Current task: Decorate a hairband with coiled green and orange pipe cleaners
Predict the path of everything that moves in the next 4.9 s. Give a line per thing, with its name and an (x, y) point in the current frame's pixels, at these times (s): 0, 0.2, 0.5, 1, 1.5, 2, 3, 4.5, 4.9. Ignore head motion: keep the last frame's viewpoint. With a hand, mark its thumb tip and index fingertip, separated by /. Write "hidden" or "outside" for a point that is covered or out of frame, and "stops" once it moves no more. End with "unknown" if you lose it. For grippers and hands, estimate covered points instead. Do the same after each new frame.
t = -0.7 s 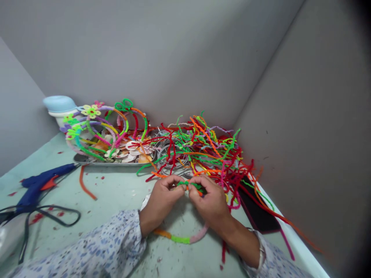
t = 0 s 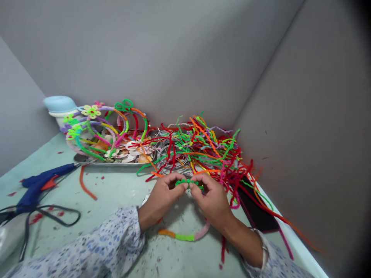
right hand: (193, 185)/(190, 182) (194, 187)/(190, 184) (193, 187)/(189, 185) (194, 189)/(191, 188) (194, 189)/(191, 188) (195, 189)/(192, 186) (194, 192)/(192, 191) (194, 190)/(192, 187) (194, 192)/(193, 191)

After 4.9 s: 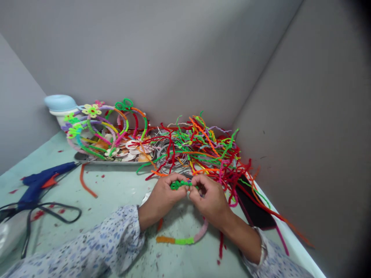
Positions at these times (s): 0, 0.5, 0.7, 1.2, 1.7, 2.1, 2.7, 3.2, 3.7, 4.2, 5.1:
multicolored hairband with green coil: (184, 186) (184, 187) (184, 187) (184, 187) (185, 187) (188, 184) (185, 179) (186, 181) stops
left hand: (187, 188)/(190, 186) (186, 190)/(192, 188) (186, 191)/(192, 188) (186, 190)/(192, 188) (186, 190)/(193, 189) (187, 181)/(185, 178) (185, 181)/(184, 181) (186, 185)/(183, 188) (186, 185)/(182, 190) (186, 186)/(184, 190) (187, 187)/(189, 190)
right hand: (193, 190)/(192, 189) (195, 192)/(192, 190) (194, 192)/(193, 191) (194, 191)/(193, 190) (195, 192)/(194, 191) (198, 178)/(193, 177) (196, 179)/(191, 175) (195, 178)/(193, 179) (194, 180)/(192, 179) (195, 181)/(193, 182) (194, 181)/(192, 183)

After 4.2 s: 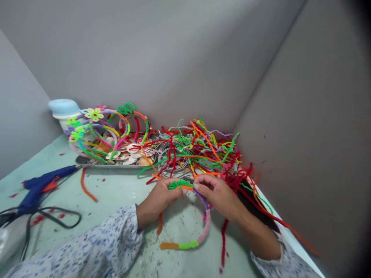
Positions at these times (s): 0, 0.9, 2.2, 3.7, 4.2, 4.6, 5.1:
multicolored hairband with green coil: (185, 188) (187, 189) (187, 190) (195, 182) (196, 183) stops
left hand: (187, 191)/(185, 195) (188, 192)/(190, 196) (188, 193)/(191, 193) (186, 186)/(185, 183) (186, 187)/(186, 184) (188, 189)/(188, 186) (188, 189)/(186, 193)
right hand: (196, 186)/(194, 188) (195, 186)/(193, 188) (195, 188)/(199, 194) (204, 190)/(205, 189) (204, 192)/(208, 192) (204, 193)/(209, 194) (202, 195)/(205, 195)

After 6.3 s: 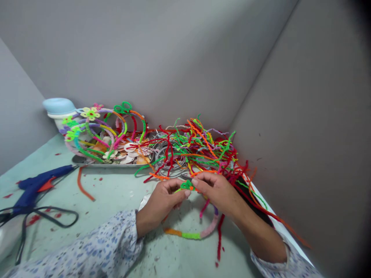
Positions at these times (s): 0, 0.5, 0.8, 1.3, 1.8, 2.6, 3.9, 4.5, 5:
multicolored hairband with green coil: (189, 188) (190, 188) (189, 188) (190, 191) (190, 178) (188, 177) (191, 179) (195, 188) (193, 187)
left hand: (191, 192)/(191, 191) (191, 192)/(191, 192) (191, 192)/(191, 193) (193, 195)/(192, 199) (183, 181)/(181, 186) (177, 177)/(179, 182) (178, 178)/(176, 186) (180, 185)/(176, 192) (179, 184)/(176, 191)
right hand: (194, 181)/(192, 188) (196, 181)/(197, 189) (195, 182)/(192, 186) (194, 183)/(191, 188) (199, 170)/(192, 178) (195, 176)/(194, 180) (209, 165)/(205, 163) (199, 177)/(196, 181) (191, 189)/(191, 191)

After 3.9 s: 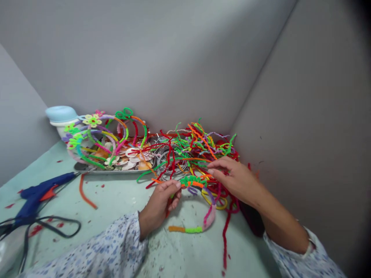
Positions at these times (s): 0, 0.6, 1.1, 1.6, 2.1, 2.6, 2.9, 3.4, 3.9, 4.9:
multicolored hairband with green coil: (195, 185) (199, 194) (197, 193) (197, 192) (212, 210) (211, 209) (208, 206) (209, 204) (208, 202) (204, 198)
left hand: (181, 184)/(179, 192) (184, 191)/(180, 199) (183, 191)/(179, 197) (184, 191)/(180, 197) (195, 211)/(194, 210) (199, 215)/(195, 221) (197, 211)/(194, 218) (195, 209)/(193, 216) (188, 195)/(197, 212) (187, 192)/(196, 209)
right hand: (212, 169)/(207, 168) (202, 183)/(199, 186) (194, 195)/(194, 197) (198, 190)/(197, 191) (208, 180)/(206, 183) (189, 176)/(183, 176) (175, 172)/(173, 173) (184, 168)/(182, 170) (197, 163)/(196, 165) (186, 164)/(185, 166)

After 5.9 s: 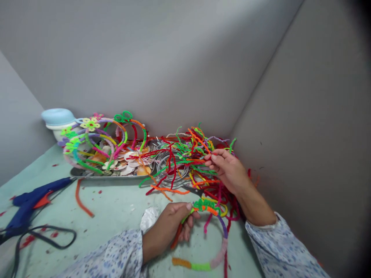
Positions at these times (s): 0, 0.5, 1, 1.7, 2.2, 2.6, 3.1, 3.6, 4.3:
left hand: (192, 203)/(201, 219) (192, 202)/(200, 219) (193, 205)/(200, 222) (194, 206)/(201, 222) (193, 206)/(200, 223) (194, 206)/(197, 224) (191, 204)/(189, 218) stops
right hand: (214, 157)/(214, 155) (214, 157)/(212, 159) (216, 169)/(213, 168) (198, 180)/(197, 183) (198, 176)/(199, 181) (207, 168)/(208, 173) (212, 161)/(205, 160) (200, 187)/(200, 184) (199, 189)/(196, 189)

